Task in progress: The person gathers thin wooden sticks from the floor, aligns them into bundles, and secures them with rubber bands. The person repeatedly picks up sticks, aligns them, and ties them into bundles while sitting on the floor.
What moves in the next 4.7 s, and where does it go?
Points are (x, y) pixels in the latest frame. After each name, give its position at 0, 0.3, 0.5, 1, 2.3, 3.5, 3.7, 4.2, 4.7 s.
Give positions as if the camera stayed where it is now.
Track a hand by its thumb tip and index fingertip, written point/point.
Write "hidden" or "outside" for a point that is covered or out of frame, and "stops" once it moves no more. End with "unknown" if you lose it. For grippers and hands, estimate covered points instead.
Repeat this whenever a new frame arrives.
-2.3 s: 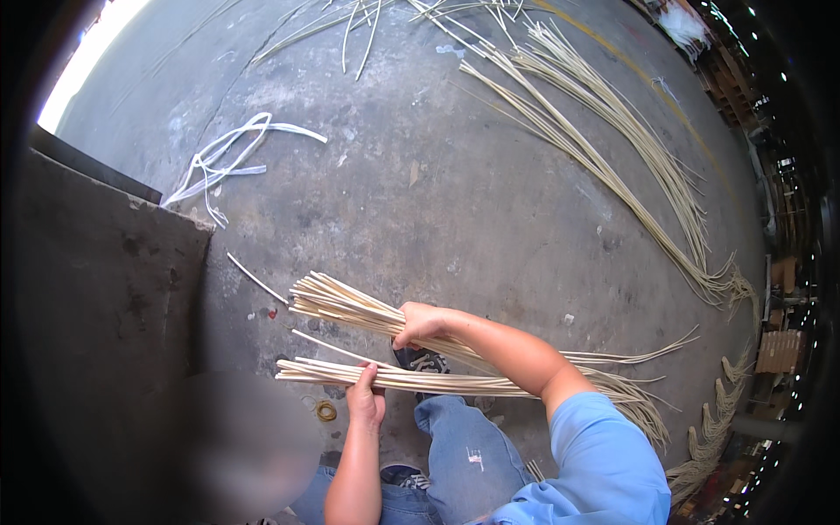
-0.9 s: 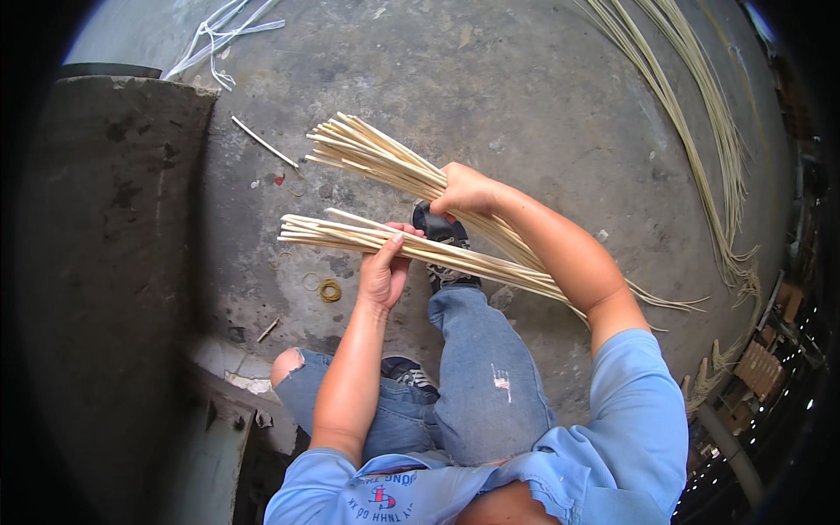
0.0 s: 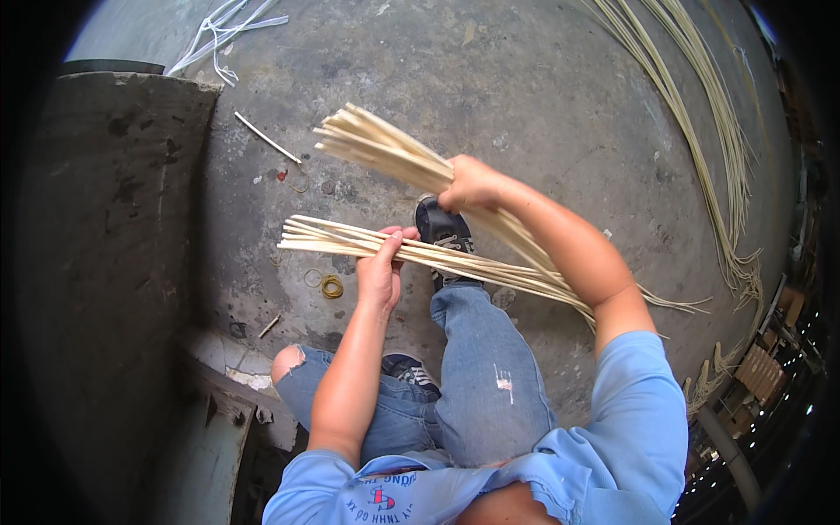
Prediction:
thick bundle of pale sticks: (492, 217) (541, 151) (549, 159) (607, 215) (583, 216) stops
small bundle of pale sticks: (466, 265) (472, 290) (461, 283) (413, 266) (552, 285) (626, 270) (675, 263) (605, 272) (468, 255)
left hand: (399, 234)/(398, 226) (400, 252)/(406, 252) (394, 225)/(401, 227) (199, 103)/(209, 108) (162, 86)/(199, 74) (212, 53)/(223, 55) (203, 46)/(221, 44) (325, 131)/(331, 137) (427, 220)/(439, 222)
right hand: (445, 206)/(441, 193) (504, 148)/(502, 137) (507, 136)/(503, 122) (506, 162)/(501, 151) (591, 318)/(597, 310) (675, 337)/(682, 335) (719, 345)/(723, 348) (700, 389)/(713, 372) (454, 260)/(454, 249)

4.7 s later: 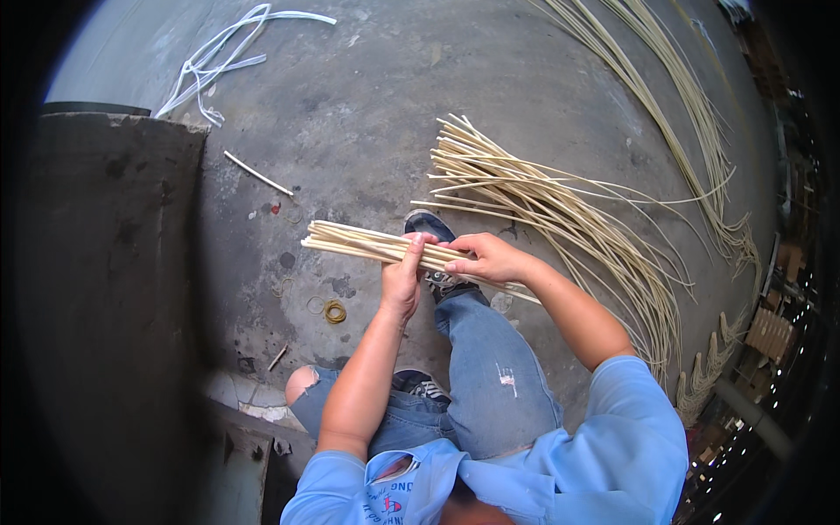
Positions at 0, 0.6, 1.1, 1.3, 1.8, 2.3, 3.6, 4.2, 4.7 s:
small bundle of pale sticks: (459, 262) (441, 268) (439, 267) (438, 268) (457, 269) (455, 275) (446, 239) (440, 230) (445, 260)
left hand: (416, 235)/(428, 236) (395, 239)/(396, 243) (389, 237)/(394, 241) (386, 237)/(389, 241) (383, 235)/(385, 235) (381, 245)/(385, 236) (392, 247)/(389, 231) (384, 246)/(388, 225) (326, 225)/(366, 196)
right hand: (447, 268)/(446, 259) (427, 257)/(432, 259) (448, 259)/(452, 261) (444, 264)/(447, 261) (447, 230)/(449, 240) (435, 266)/(437, 260) (437, 250)/(442, 246) (428, 250)/(433, 252) (420, 269)/(433, 271)

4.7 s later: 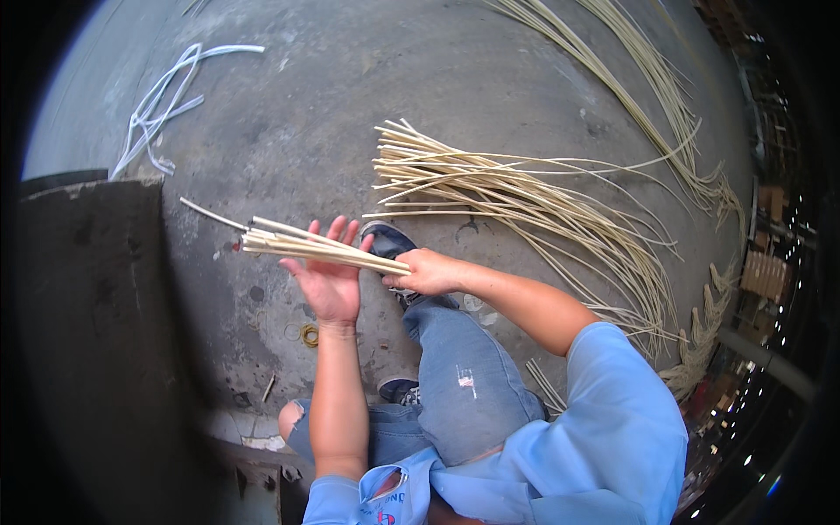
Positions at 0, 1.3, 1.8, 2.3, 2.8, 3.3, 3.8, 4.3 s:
small bundle of pale sticks: (407, 269) (702, 424) stops
left hand: (280, 257)/(315, 220) (385, 388)/(380, 398) outside unknown
right hand: (382, 283)/(397, 281) (589, 430)/(578, 439) (764, 186)/(754, 193) (758, 160)/(750, 169) unknown

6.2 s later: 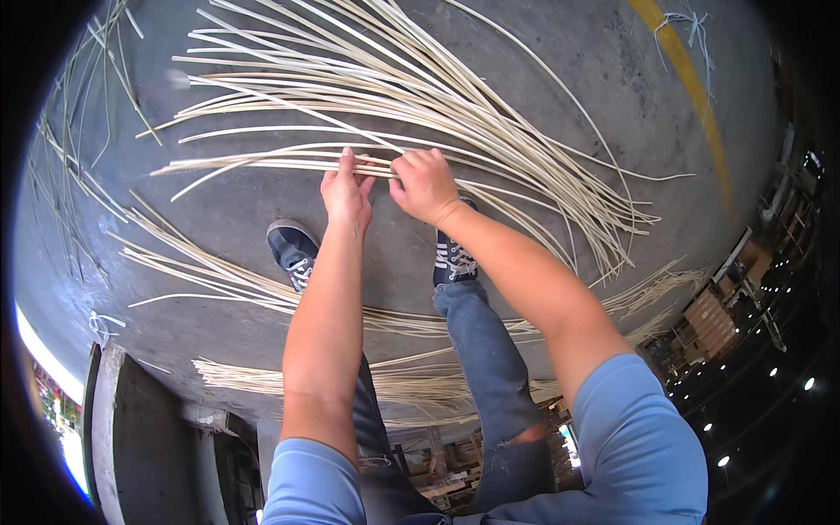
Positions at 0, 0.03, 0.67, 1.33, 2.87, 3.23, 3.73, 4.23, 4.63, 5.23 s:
loose bunch of long pale sticks: (374, 167) (378, 168) (373, 201) (366, 209) (368, 292) outside hidden outside outside outside
few long thin pale sticks: hidden hidden hidden hidden hidden (585, 280) (606, 283) (579, 327) (528, 303) (549, 346)
left hand: (343, 149)/(349, 156) (346, 151)/(352, 157) (342, 178)/(349, 178) (343, 181)/(355, 191) (336, 268)/(363, 289) outside unknown
right hand: (391, 183)/(396, 173) (393, 178)/(402, 168) (391, 187)/(399, 172) (407, 143)/(415, 138) (459, 274)/(464, 241) (544, 335)/(557, 308) (563, 351)/(571, 298) (553, 366)/(587, 313) (524, 337)/(517, 319) (554, 388)/(549, 365)

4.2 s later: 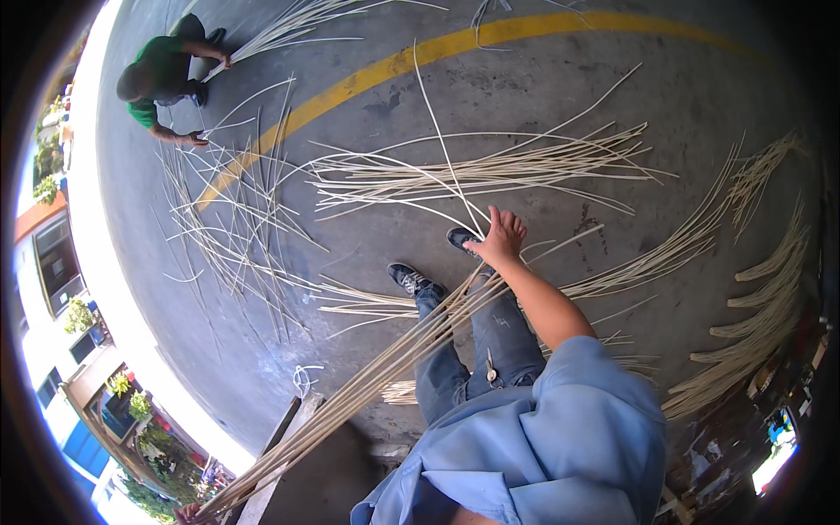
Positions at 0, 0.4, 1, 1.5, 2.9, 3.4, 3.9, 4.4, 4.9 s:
loose bunch of long pale sticks: (354, 391) (343, 402) (328, 394) (301, 365) hidden hidden outside outside (372, 503)
few long thin pale sticks: (479, 230) (481, 238) (451, 239) (414, 255) (455, 78) (417, 150) hidden hidden hidden
left hand: (166, 495)/(167, 491) (147, 490)/(148, 478) (133, 455)/(142, 443) (134, 441)/(139, 443) unknown
right hand: (470, 251)/(491, 223) (487, 255)/(488, 251) (478, 263)/(481, 256) (467, 281)/(476, 283) (625, 129)/(645, 133) (526, 179)/(538, 149) outside (390, 524)/(386, 518) (384, 498)/(386, 492)

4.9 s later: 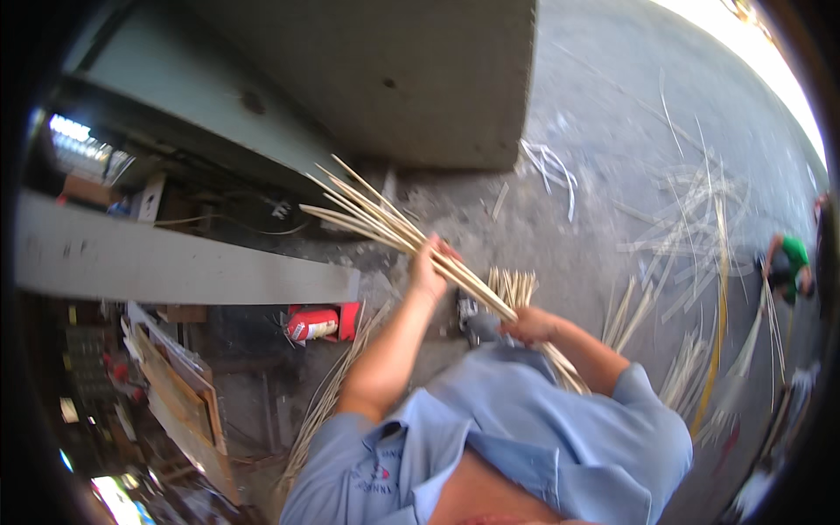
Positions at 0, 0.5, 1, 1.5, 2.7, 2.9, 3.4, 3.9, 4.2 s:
thick bundle of pale sticks: (514, 291) (514, 291) (514, 291) (503, 345) (485, 328) (485, 320) (490, 274) (479, 235) (478, 235)
loose bunch of long pale sticks: (459, 273) (492, 289) (487, 356) (488, 339) hidden hidden hidden hidden hidden
left hand: (439, 242)/(440, 251) (483, 206)/(480, 211) (503, 329)/(501, 332) (493, 323)/(482, 326) (502, 305)/(500, 308) (502, 296)/(501, 295) (506, 243)/(507, 241) (495, 190)/(495, 195) (493, 196)/(492, 198)
right hand: (495, 329)/(503, 335) (487, 335)/(492, 338) (471, 393)/(479, 398) (522, 325)/(527, 337) (483, 313)/(489, 315) (480, 310)/(493, 308) (488, 258)/(497, 253) (476, 204)/(480, 204) (476, 209)/(476, 211)

